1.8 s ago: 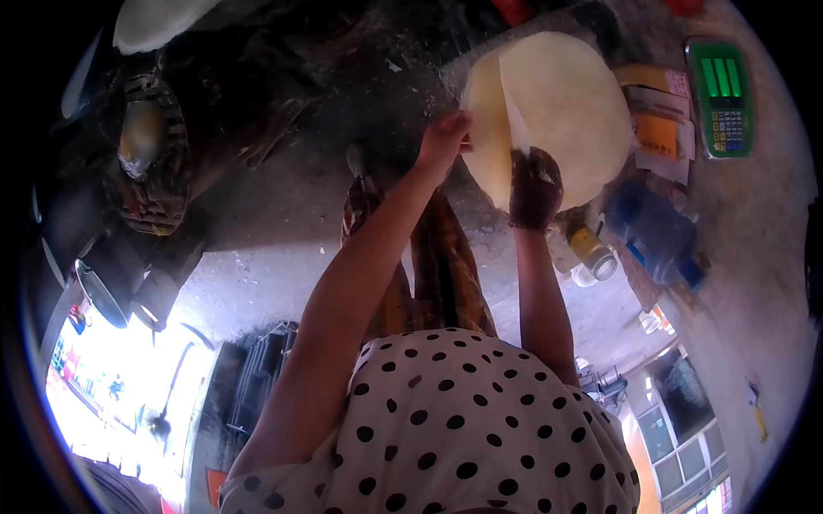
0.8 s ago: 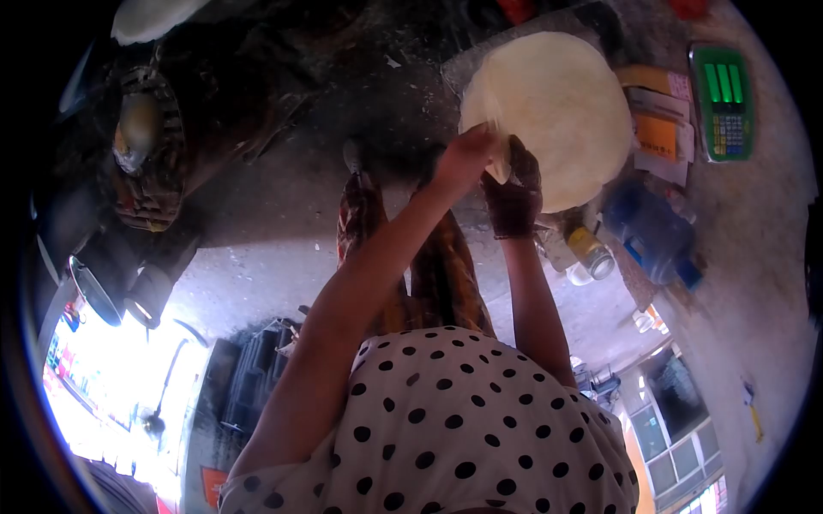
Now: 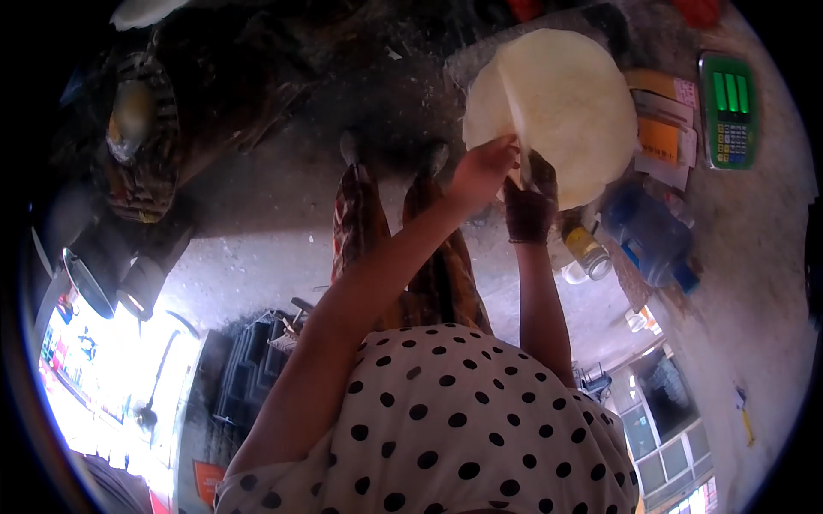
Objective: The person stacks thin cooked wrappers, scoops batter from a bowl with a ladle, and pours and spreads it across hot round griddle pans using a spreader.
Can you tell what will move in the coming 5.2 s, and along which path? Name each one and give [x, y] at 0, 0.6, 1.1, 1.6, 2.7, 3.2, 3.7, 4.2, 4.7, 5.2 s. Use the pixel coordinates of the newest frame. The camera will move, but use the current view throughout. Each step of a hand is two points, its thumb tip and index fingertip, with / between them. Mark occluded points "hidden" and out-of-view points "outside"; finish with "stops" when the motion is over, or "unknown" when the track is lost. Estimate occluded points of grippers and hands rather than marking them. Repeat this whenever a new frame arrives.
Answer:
thin round cooked wrapper: [567, 113] [575, 113] [704, 167] [663, 287] [657, 193] [585, 147] [619, 164] [658, 335] [625, 344] hidden
stack of thin round wrappers: [484, 109] [508, 126] [555, 119] stops
left hand: [510, 155]/[516, 151] [498, 156]/[496, 154] [492, 152]/[484, 151] [522, 207]/[514, 199] [621, 162]/[645, 166] [526, 126]/[551, 129] [462, 116]/[454, 103] [572, 372]/[672, 327] [635, 393]/[640, 349] unknown
right hand: [504, 172]/[527, 153] [536, 175]/[555, 168] [735, 265]/[746, 265] [695, 378]/[703, 369] [642, 333]/[652, 322] [544, 216]/[564, 190] [623, 209]/[624, 206] [627, 406]/[634, 396] [700, 413]/[742, 401] [741, 267]/[776, 232]

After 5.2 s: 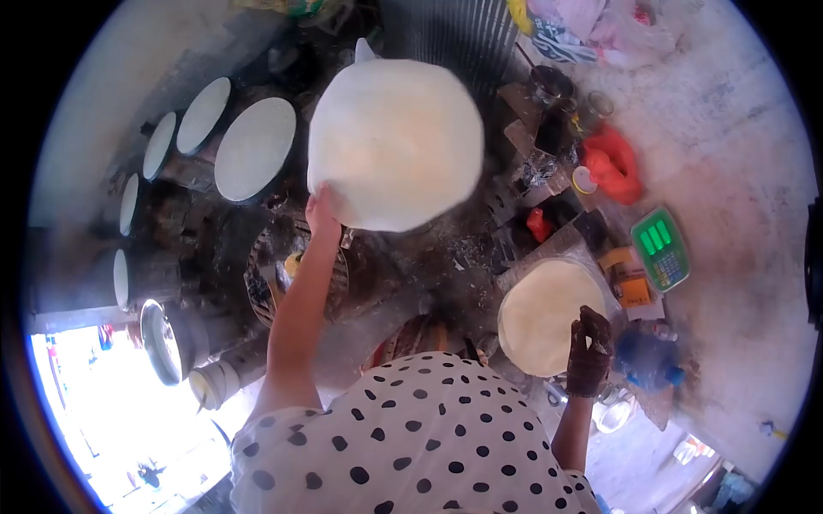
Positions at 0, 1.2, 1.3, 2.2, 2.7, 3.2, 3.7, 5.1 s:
thin round cooked wrapper: [396, 144] [374, 153] [374, 153] [374, 153] hidden hidden hidden hidden
stack of thin round wrappers: [550, 315] [559, 316] [558, 317] [452, 274] [360, 148] [285, 184] stops
left hand: [327, 183]/[328, 182] [518, 316]/[510, 312] [512, 318]/[506, 314] [424, 306]/[437, 294] [331, 187]/[329, 181] [275, 242]/[275, 237] [242, 417]/[243, 416] [185, 348]/[191, 350]
right hand: [580, 326]/[585, 312] [565, 368]/[556, 372] [562, 372]/[562, 374] [529, 262]/[537, 244] [479, 161]/[477, 162] [428, 312]/[432, 307] [223, 352]/[230, 349] [99, 210]/[100, 205]

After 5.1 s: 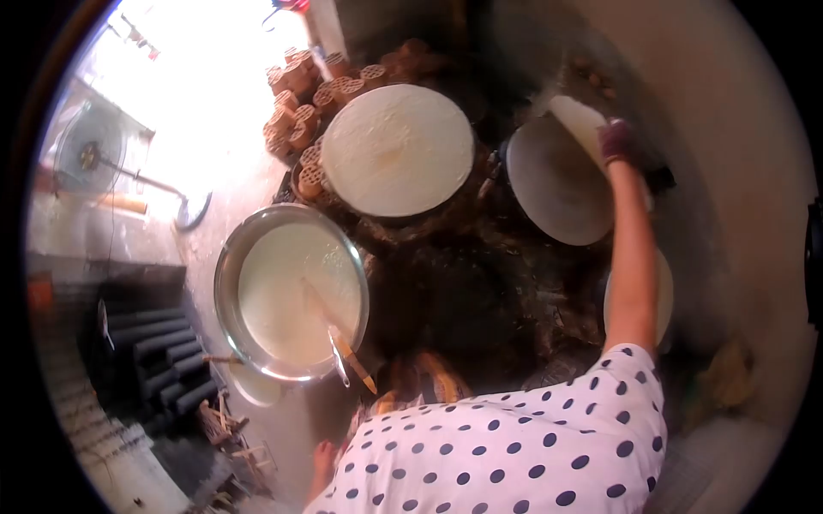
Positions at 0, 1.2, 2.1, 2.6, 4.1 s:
thin wrapper with golden centre: [592, 135] [395, 147] [641, 375] [584, 489] outside
thin round pale wrapper: [397, 150] [398, 151] [641, 375] [584, 490] hidden
left hand: [330, 443]/[328, 438] [317, 449]/[318, 445] [353, 421]/[363, 409] [461, 374]/[465, 368] [478, 435]/[476, 426]
right hand: [598, 128]/[606, 127] [325, 167]/[335, 156] [678, 441]/[680, 432] outside [440, 488]/[430, 500]

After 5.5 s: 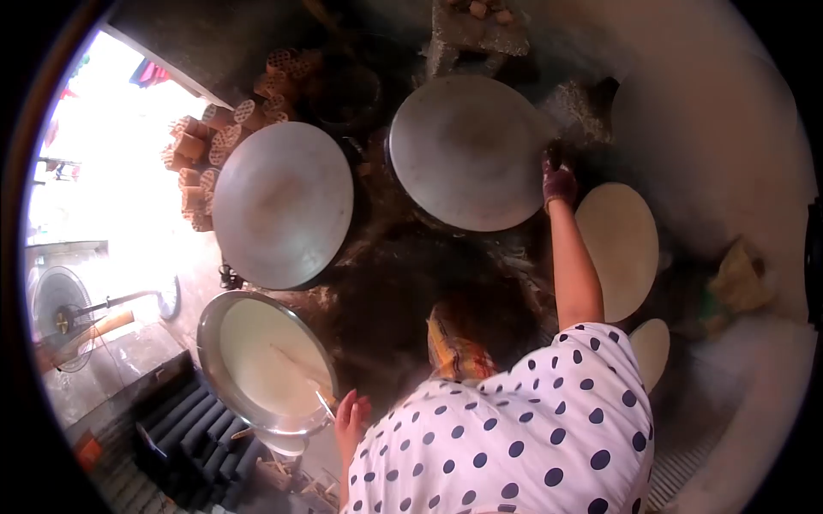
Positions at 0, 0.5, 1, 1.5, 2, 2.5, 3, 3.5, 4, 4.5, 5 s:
dark griddle wiping pad: [553, 152] [466, 76] [543, 221] [484, 256] [351, 190] [202, 225] [343, 103] [366, 373] [482, 432] [476, 506] hidden
left hand: [355, 405]/[353, 393] [371, 385]/[368, 376] [362, 368]/[360, 355] [350, 390]/[351, 376] [311, 408]/[311, 396] [325, 412]/[326, 403] [324, 396]/[323, 384] [347, 426]/[348, 411] [417, 408]/[420, 398] outside outside
right hand: [542, 167]/[559, 160] [458, 88]/[467, 80] [549, 232]/[543, 227] [479, 250]/[481, 242] [335, 207]/[338, 177] [209, 229]/[203, 227] [343, 107]/[338, 106] [370, 371]/[369, 361] [493, 443]/[492, 437] outside/[475, 511] [468, 488]/[467, 481]

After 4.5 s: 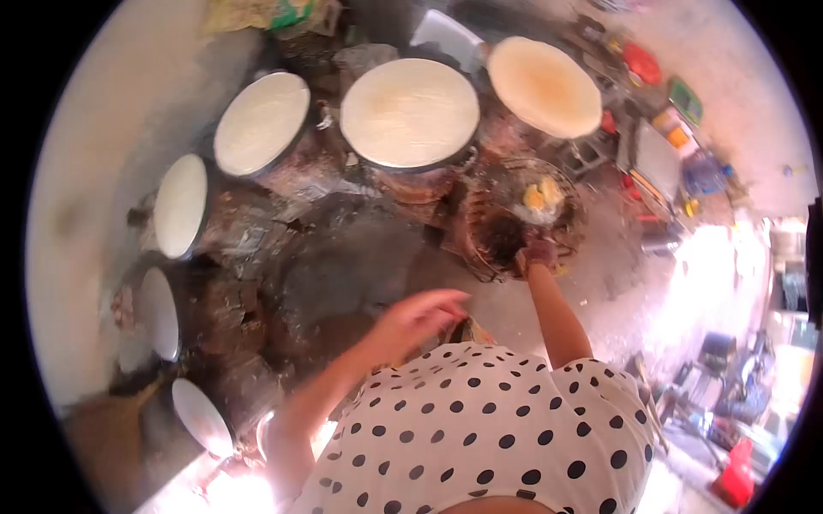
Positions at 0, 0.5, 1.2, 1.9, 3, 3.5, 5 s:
metal ladle: [351, 412] [351, 412] [351, 412] [343, 426] [322, 446] outside [184, 444]
long wooden batter spreader: [330, 418] [330, 418] [330, 418] [311, 420] [310, 411] [271, 513] [171, 365]
left hand: [443, 323]/[456, 305] [566, 469]/[550, 451] [286, 496]/[279, 490] [340, 427]/[353, 429] [323, 450]/[319, 446] outside [186, 448]/[185, 443]
right hand: [519, 239]/[522, 239] [340, 300]/[335, 300] [318, 413]/[309, 409] [304, 424]/[307, 419] [294, 406]/[296, 411] [247, 501]/[248, 506] [171, 346]/[165, 348]

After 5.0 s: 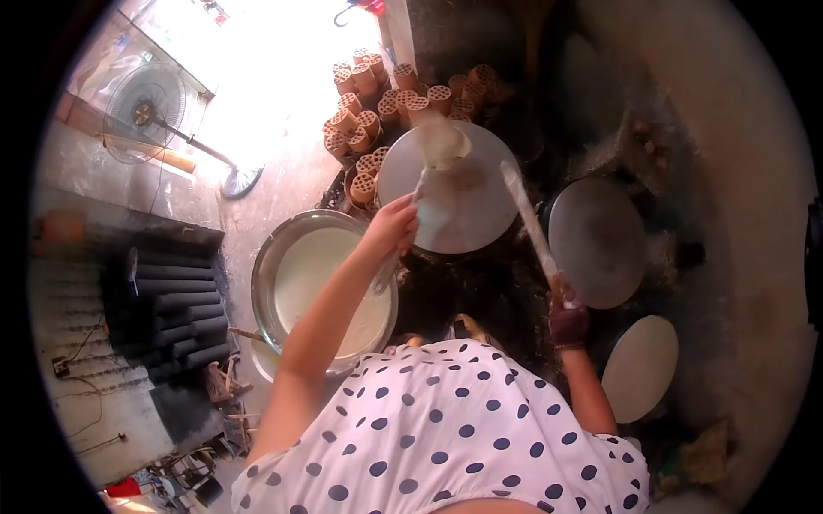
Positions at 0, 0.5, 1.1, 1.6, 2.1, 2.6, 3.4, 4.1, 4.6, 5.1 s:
metal ladle: [426, 173] [485, 169] [465, 151] [442, 148] [344, 157] [361, 225] [350, 264] [350, 275] [353, 286] [356, 304]
long wooden batter spreader: [531, 225] [526, 197] [491, 182] [489, 172] [501, 167] [489, 157] [439, 167] [438, 173] [435, 196] [440, 173]
left hand: [415, 204]/[425, 193] [483, 185]/[488, 181] [461, 173]/[459, 158] [441, 174]/[436, 156] [357, 208]/[347, 189] [363, 272]/[365, 252] [356, 306]/[355, 288] [358, 311]/[356, 295] [364, 319]/[362, 306] [366, 336]/[363, 323]
right hand: [544, 296]/[551, 280] [538, 252]/[544, 233] [486, 223]/[492, 216] [480, 218]/[486, 212] [497, 211]/[501, 201] [503, 194]/[504, 187] [474, 196]/[474, 185] [481, 197]/[478, 183] [487, 209]/[478, 193] [490, 199]/[482, 183]

